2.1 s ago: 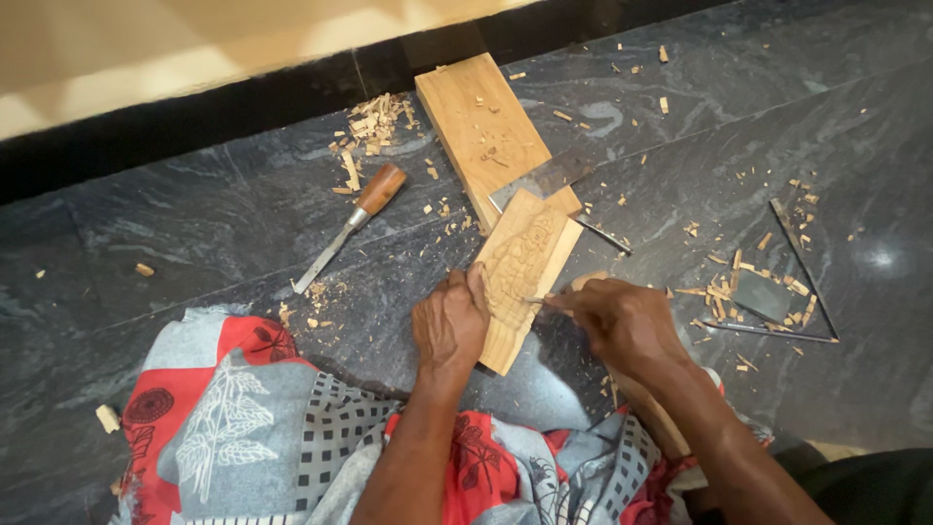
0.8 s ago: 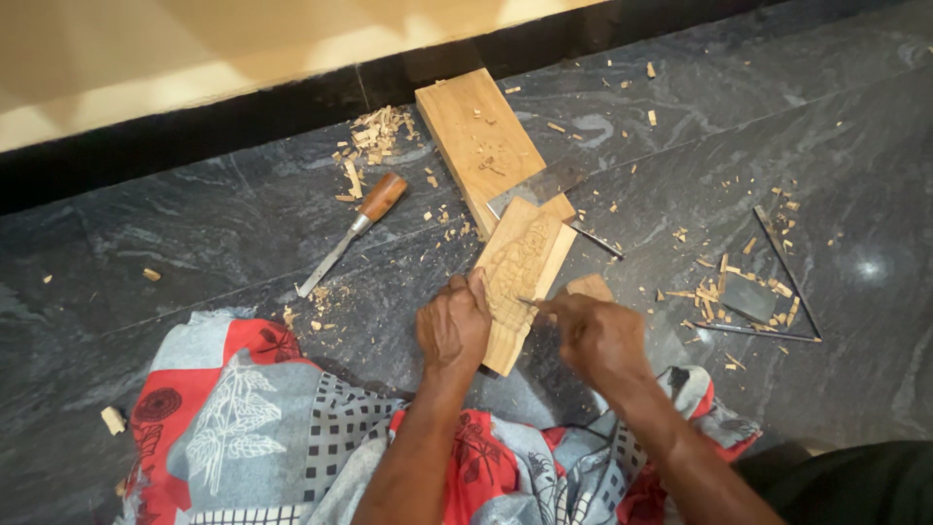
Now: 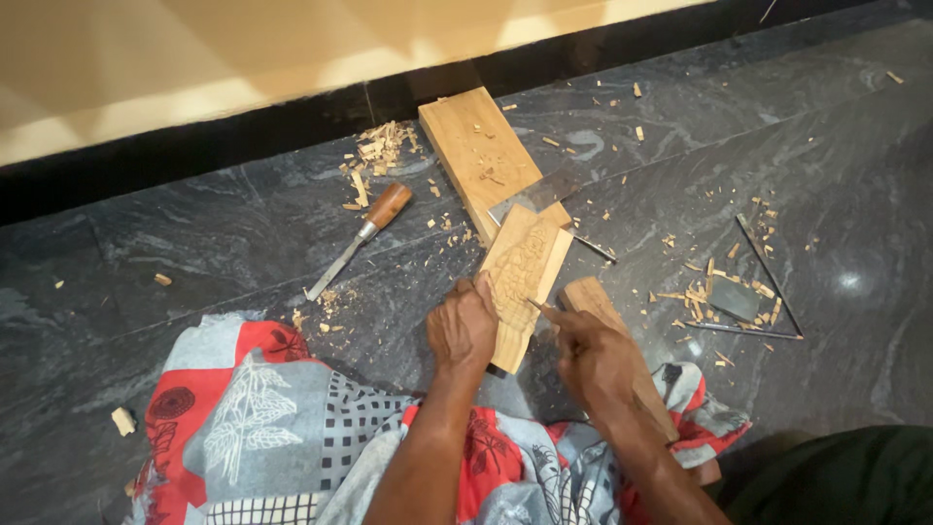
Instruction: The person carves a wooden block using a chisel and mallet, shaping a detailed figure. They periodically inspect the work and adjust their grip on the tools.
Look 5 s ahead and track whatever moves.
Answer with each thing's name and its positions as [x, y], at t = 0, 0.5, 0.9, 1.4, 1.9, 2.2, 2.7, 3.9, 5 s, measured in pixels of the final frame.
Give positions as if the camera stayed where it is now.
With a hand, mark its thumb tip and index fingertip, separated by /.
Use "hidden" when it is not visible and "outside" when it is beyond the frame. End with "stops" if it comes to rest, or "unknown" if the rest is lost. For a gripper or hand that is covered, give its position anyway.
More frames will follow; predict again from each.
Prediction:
small narrow carving chisel: [542, 308] [538, 306] [539, 306] [535, 306] [574, 318] [597, 326] [638, 338] stops
left hand: [486, 275]/[473, 299] [485, 275]/[473, 298] [485, 276]/[473, 298] [488, 277]/[474, 298] [489, 278]/[476, 296] [532, 322]/[477, 269] [410, 274]/[417, 298] [403, 291]/[394, 298] [400, 283]/[402, 290]
right hand: [567, 334]/[551, 312] [570, 341]/[545, 310] [570, 324]/[546, 303] [551, 334]/[539, 309] [619, 328]/[613, 302] [656, 325]/[662, 304] outside outside outside

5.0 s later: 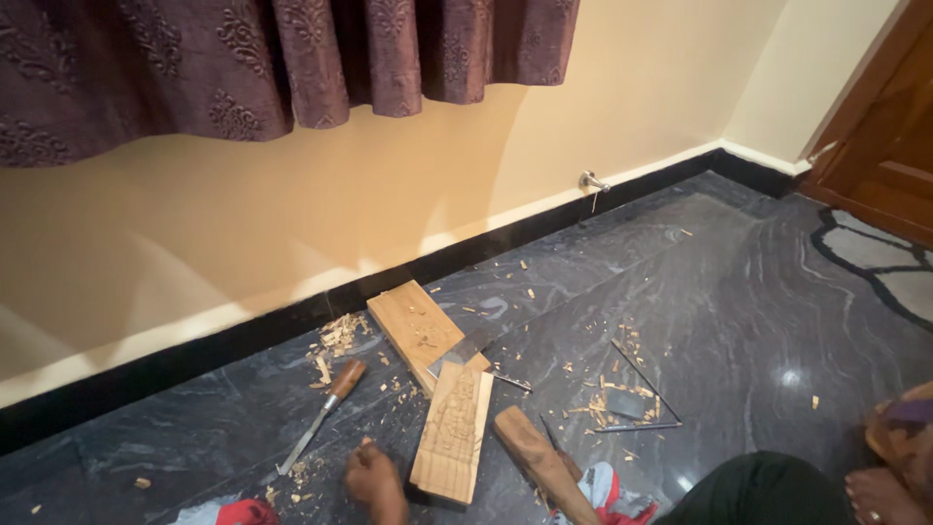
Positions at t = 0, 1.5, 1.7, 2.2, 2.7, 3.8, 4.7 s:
carved wooden block: [452, 432] [465, 429] [442, 417] [523, 413] [548, 398] [536, 403] [498, 386]
left hand: [365, 440]/[367, 449] [486, 477]/[419, 408] [486, 455]/[417, 417] [552, 454]/[465, 386] [516, 414]/[521, 390] [504, 411]/[517, 381] [469, 417]/[475, 390]
right hand: [818, 459]/[870, 433] [539, 467]/[544, 436] [543, 463]/[553, 436] [553, 412]/[534, 388] [573, 435]/[575, 369] [601, 427]/[583, 369] [631, 404]/[581, 361]

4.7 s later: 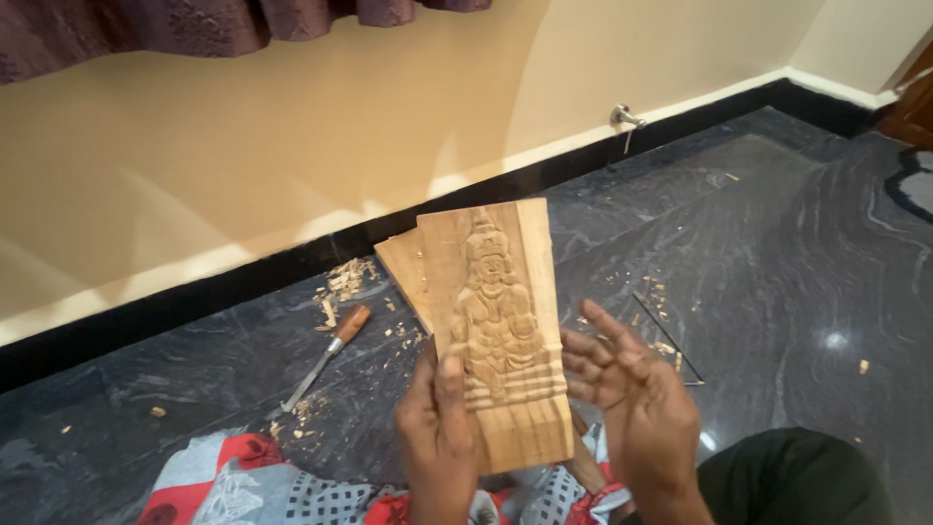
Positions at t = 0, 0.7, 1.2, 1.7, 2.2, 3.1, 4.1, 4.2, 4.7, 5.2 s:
carved wooden block: [496, 335] [456, 354] [442, 360] [385, 358] [451, 391] [466, 395] [464, 389] stops
small narrow carving chisel: [538, 378] [538, 378] [538, 378] [538, 378] [538, 378] [537, 363] [478, 345] [478, 346] [483, 341] [479, 338]
left hand: [450, 363]/[462, 337] [422, 368]/[444, 375] [420, 365]/[431, 368] [368, 365]/[379, 373] [432, 385]/[428, 405] [498, 442]/[418, 385] [500, 467]/[420, 383] [504, 465]/[421, 385] [521, 460]/[425, 394] [521, 459]/[427, 394]
right hand: [631, 358]/[582, 312] [558, 428]/[557, 397] [562, 395]/[574, 377] [571, 358]/[573, 346] [586, 397]/[600, 396] [559, 370]/[559, 359] [503, 352]/[503, 350] [503, 351]/[501, 347] [502, 364]/[500, 345] [499, 361]/[500, 340]

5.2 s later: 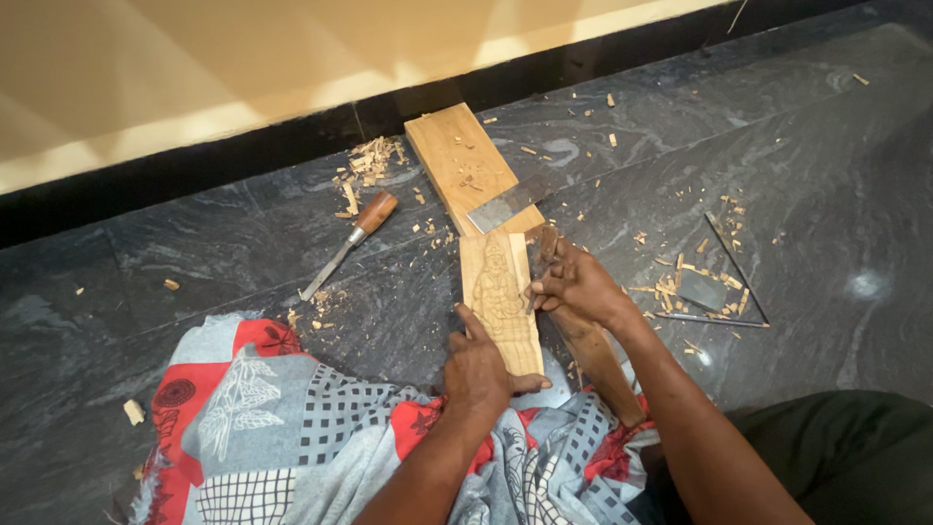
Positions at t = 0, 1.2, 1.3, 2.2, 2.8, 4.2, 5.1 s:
small narrow carving chisel: [541, 267] [597, 258] [584, 260] [523, 252] [536, 260] [540, 264] [532, 265]
wooden club mallet: [595, 357] [595, 357] [595, 357] [595, 357] [595, 328] [602, 194] [608, 171]
left hand: [547, 388]/[450, 308] [514, 336]/[453, 284] [482, 296]/[478, 271] [530, 281]/[530, 276] [537, 293]/[538, 286] [543, 300]/[543, 291] [539, 291]/[540, 285]
right hand: [535, 281]/[537, 258] [585, 261]/[581, 260] [575, 276]/[570, 273] [609, 364]/[624, 337] [600, 352]/[614, 341] [630, 255]/[622, 184] [633, 237]/[645, 161]

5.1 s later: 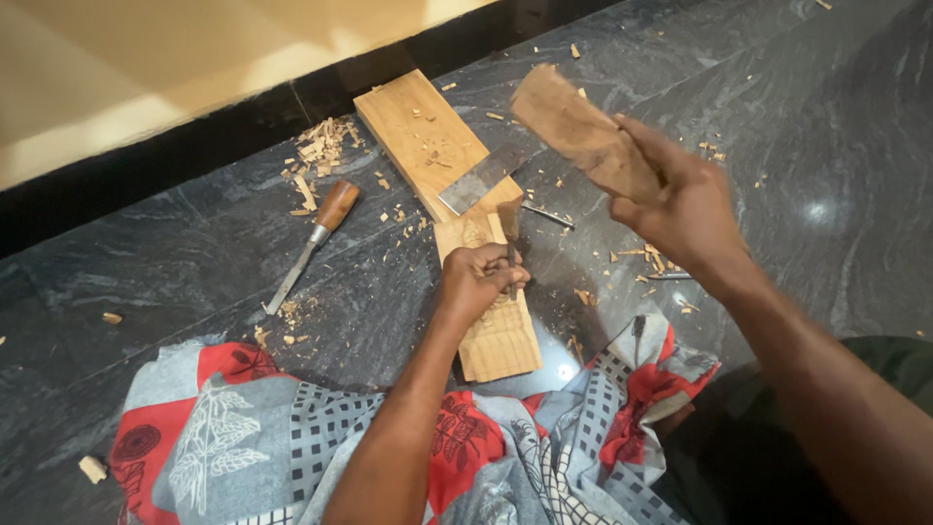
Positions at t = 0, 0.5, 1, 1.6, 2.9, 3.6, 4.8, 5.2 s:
small narrow carving chisel: [510, 251] [513, 253] [512, 253] [503, 245] [504, 252] [505, 254] [441, 234] outside
wooden club mallet: [590, 139] [579, 140] [555, 156] [579, 143] [556, 154] [546, 155] [587, 302] [585, 308]
left hand: [520, 272]/[520, 265] [518, 276]/[521, 264] [521, 277]/[521, 266] [515, 270]/[516, 266] [511, 275]/[514, 264] [513, 279]/[515, 269] [455, 251]/[456, 243] [122, 234]/[112, 230]
right hand: [617, 207]/[624, 118] [612, 207]/[612, 116] [598, 209]/[572, 134] [613, 203]/[609, 117] [603, 211]/[588, 125] [591, 208]/[564, 139] [590, 335]/[600, 298] [595, 338]/[600, 311]

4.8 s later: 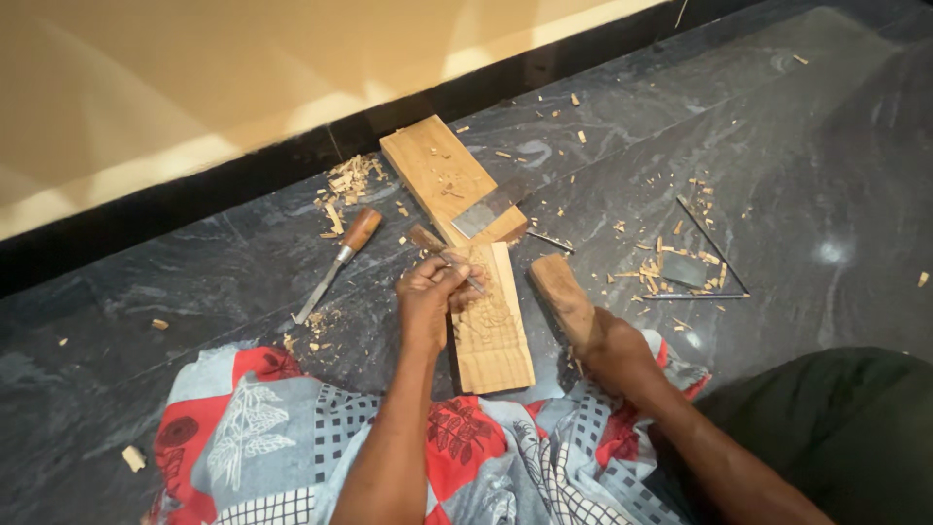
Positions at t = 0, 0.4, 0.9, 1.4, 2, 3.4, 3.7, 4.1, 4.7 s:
small narrow carving chisel: [446, 258] [61, 269] [312, 198] [395, 278] [481, 274] [515, 283] [517, 285] [480, 270] [501, 281]
wooden club mallet: [574, 316] [572, 324] [563, 319] [563, 320] [561, 317] [570, 287] [565, 235] [597, 257] [572, 293]
left hand: [458, 273]/[459, 266] [197, 244]/[189, 241] [367, 227]/[371, 227] [408, 280]/[408, 276] [496, 293]/[500, 289] [518, 308]/[514, 301] [520, 310]/[518, 300] [494, 295]/[496, 287] [509, 303]/[507, 303]
right hand: [579, 349]/[588, 317] [584, 354]/[589, 330] [568, 361]/[588, 320] [567, 356]/[587, 318] [571, 356]/[588, 325] [575, 337]/[588, 308] [616, 274]/[599, 216] [609, 316]/[625, 269] [582, 337]/[591, 302]

